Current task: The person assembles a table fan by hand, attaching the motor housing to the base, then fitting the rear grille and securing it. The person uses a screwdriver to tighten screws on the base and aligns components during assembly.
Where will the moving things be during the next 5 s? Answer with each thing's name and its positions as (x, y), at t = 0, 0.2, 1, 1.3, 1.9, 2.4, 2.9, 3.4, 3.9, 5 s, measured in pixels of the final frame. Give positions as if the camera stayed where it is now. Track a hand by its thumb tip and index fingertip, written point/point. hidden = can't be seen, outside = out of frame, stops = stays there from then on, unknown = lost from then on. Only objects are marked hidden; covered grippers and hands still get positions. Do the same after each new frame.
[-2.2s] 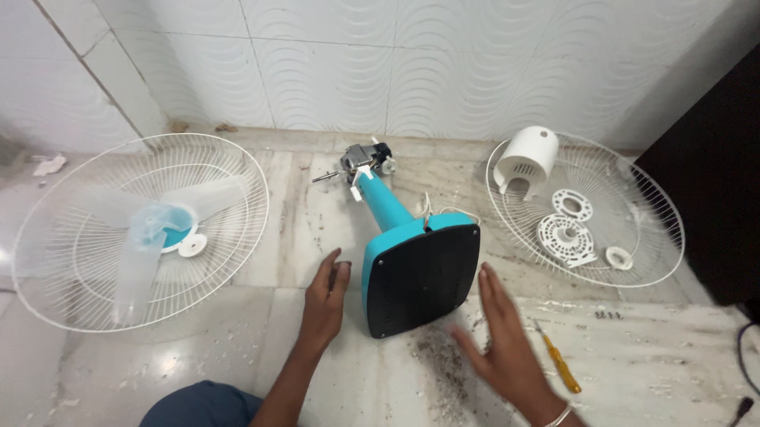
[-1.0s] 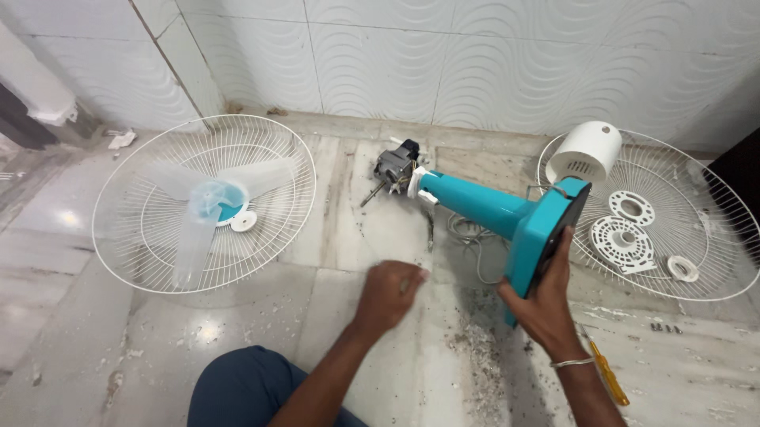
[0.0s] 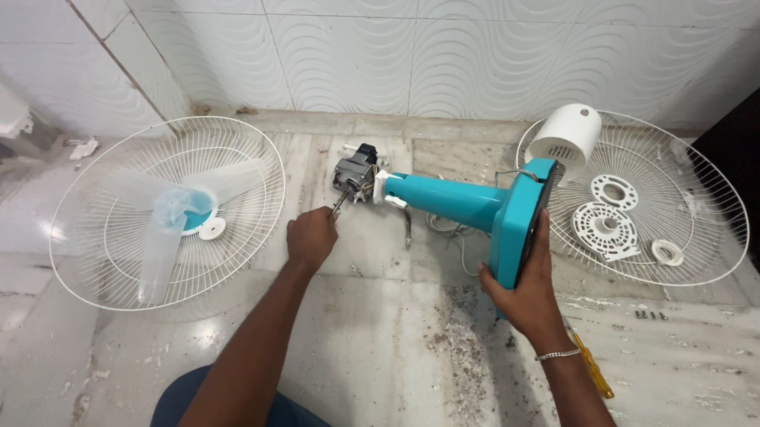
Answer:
teal fan stand with base and motor: (477, 206) (468, 208) (455, 205) (457, 206) (444, 214) (444, 214) (443, 212) (448, 214) (454, 211) (460, 204)
left hand: (334, 215)/(330, 219) (332, 214)/(325, 217) (511, 250)/(476, 193) (487, 247)/(471, 191) (455, 269)/(449, 205) (454, 270)/(450, 209) (454, 268)/(448, 207) (473, 270)/(452, 202) (407, 266)/(389, 225) (371, 207)/(352, 172)
right hand: (479, 268)/(549, 207) (474, 271)/(542, 214) (457, 276)/(527, 226) (440, 277)/(514, 232) (483, 240)/(526, 188) (485, 236)/(524, 187) (495, 235)/(524, 191) (582, 265)/(587, 240) (558, 299)/(565, 269) (449, 291)/(526, 223)

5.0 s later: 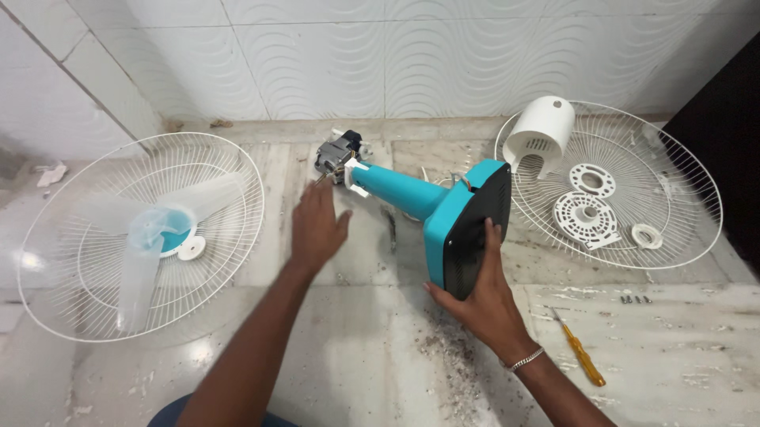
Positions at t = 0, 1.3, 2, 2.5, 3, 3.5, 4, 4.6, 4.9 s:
teal fan stand with base and motor: (432, 204) (446, 201) (447, 195) (440, 188) (440, 190) (443, 190) (451, 191) stops
left hand: (348, 213)/(327, 180) (315, 273)/(308, 265) (320, 264)/(322, 263) (321, 268)/(322, 267) (326, 270)/(326, 267) (332, 271)/(335, 272) (318, 271)/(309, 260) (317, 270)/(314, 259) (323, 271)/(323, 262)
right hand: (427, 290)/(495, 218) (497, 260)/(513, 225) (492, 260)/(516, 229) (510, 233)/(530, 216) (503, 244)/(526, 213) (516, 247)/(543, 211) (512, 269)/(525, 235) (497, 323)/(498, 282) (527, 313)/(538, 277)

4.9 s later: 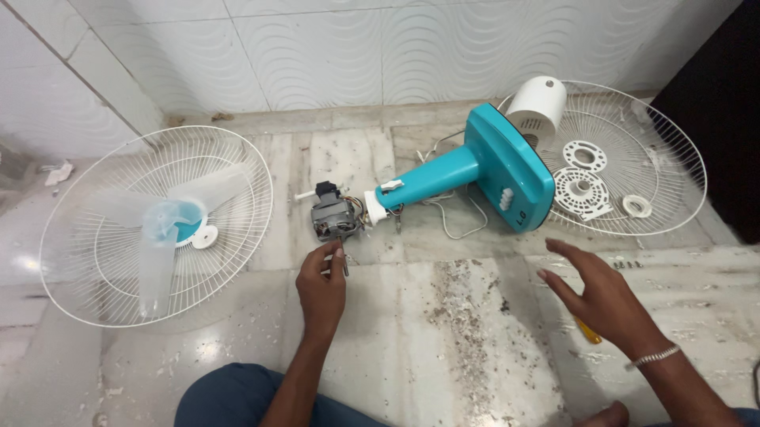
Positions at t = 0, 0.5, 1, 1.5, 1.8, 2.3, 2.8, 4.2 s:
left hand: (340, 251)/(338, 243) (341, 253)/(342, 246) (428, 254)/(418, 232) (526, 254)/(511, 229) (571, 229)/(577, 194) (559, 204)/(556, 163) (552, 208)/(551, 169) (595, 223)/(593, 184)
right hand: (541, 279)/(549, 245) (536, 263)/(540, 231) (548, 265)/(546, 241) (585, 280)/(585, 257) (583, 284)/(583, 261) (584, 284)/(585, 262) (582, 281)/(583, 262) (602, 264)/(603, 247)

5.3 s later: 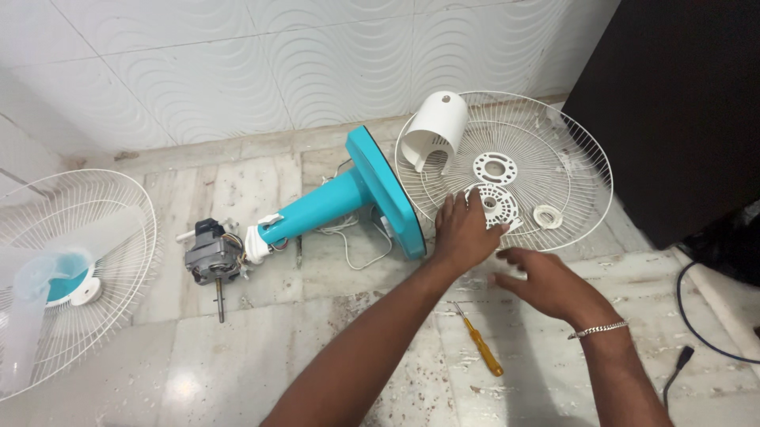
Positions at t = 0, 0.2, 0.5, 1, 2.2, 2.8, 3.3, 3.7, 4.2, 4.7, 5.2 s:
white plastic motor housing: (433, 130) (433, 130) (433, 130) (442, 126) (508, 189) (428, 231) (271, 253) (192, 237) (167, 234) (171, 231) (117, 240)
left hand: (504, 227)/(471, 188) (495, 187)/(455, 155) (468, 139)/(428, 114) (455, 130)/(444, 123) (454, 241)/(446, 218) (412, 287)/(378, 216) (240, 295)/(240, 259) (144, 271)/(170, 250) (99, 267)/(143, 243) (90, 269)/(152, 242) (65, 269)/(109, 258)
right hand: (491, 278)/(502, 255) (495, 250)/(509, 231) (494, 245)/(507, 230) (492, 247)/(502, 234) (534, 225)/(522, 203) (474, 269)/(461, 245) (433, 281)/(416, 258) (413, 284)/(410, 264) (409, 260)/(454, 212) (403, 263)/(428, 226) (415, 272)/(447, 252)

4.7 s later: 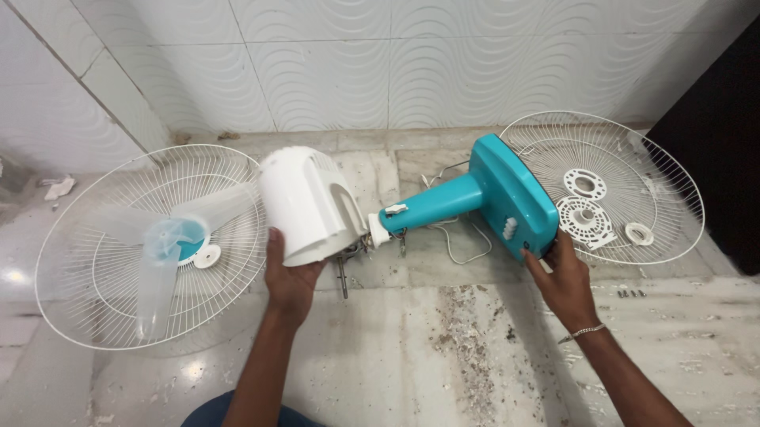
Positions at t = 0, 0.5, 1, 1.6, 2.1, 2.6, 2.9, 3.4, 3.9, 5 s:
white plastic motor housing: (311, 205) (262, 210) (249, 212) (246, 212) (247, 209) (251, 207) (274, 209) (288, 214) (312, 218) (328, 226)
left hand: (271, 229)/(298, 213) (247, 227)/(260, 224) (248, 225)/(247, 220) (232, 228)/(234, 208) (247, 220)/(219, 212) (255, 217)/(225, 213) (268, 217)/(255, 214) (279, 217)/(265, 220) (301, 221)/(288, 220) (325, 233)/(298, 233)
right hand: (524, 253)/(550, 221) (533, 263)/(565, 247) (434, 277)/(441, 267) (356, 268)/(351, 281) (353, 266)/(344, 276) (360, 277)/(353, 287) (364, 273)/(356, 286) (364, 282)/(357, 296) stops

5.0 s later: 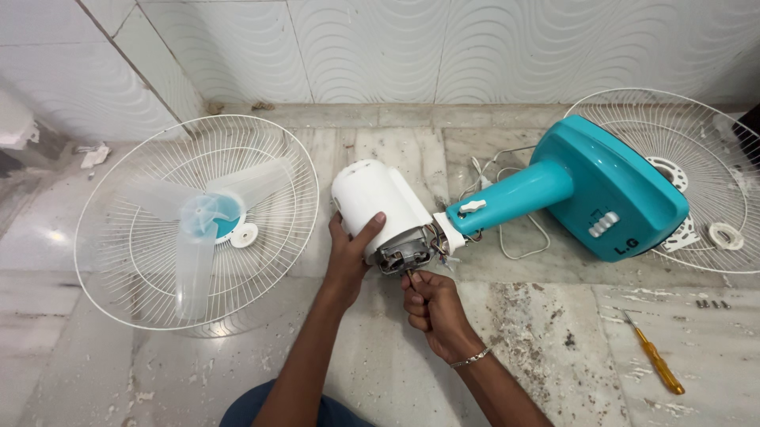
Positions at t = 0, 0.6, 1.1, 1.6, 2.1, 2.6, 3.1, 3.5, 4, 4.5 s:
white plastic motor housing: (379, 209) (378, 204) (384, 204) (387, 210) (391, 215) stops
left hand: (379, 217)/(343, 213) (372, 206)/(346, 194) (382, 208)/(350, 193) (382, 218)/(354, 200) (391, 225)/(357, 205) (358, 203)/(373, 213) (380, 212)/(345, 198) (384, 212)/(344, 191) (378, 209)/(341, 191) (391, 213)/(340, 190)

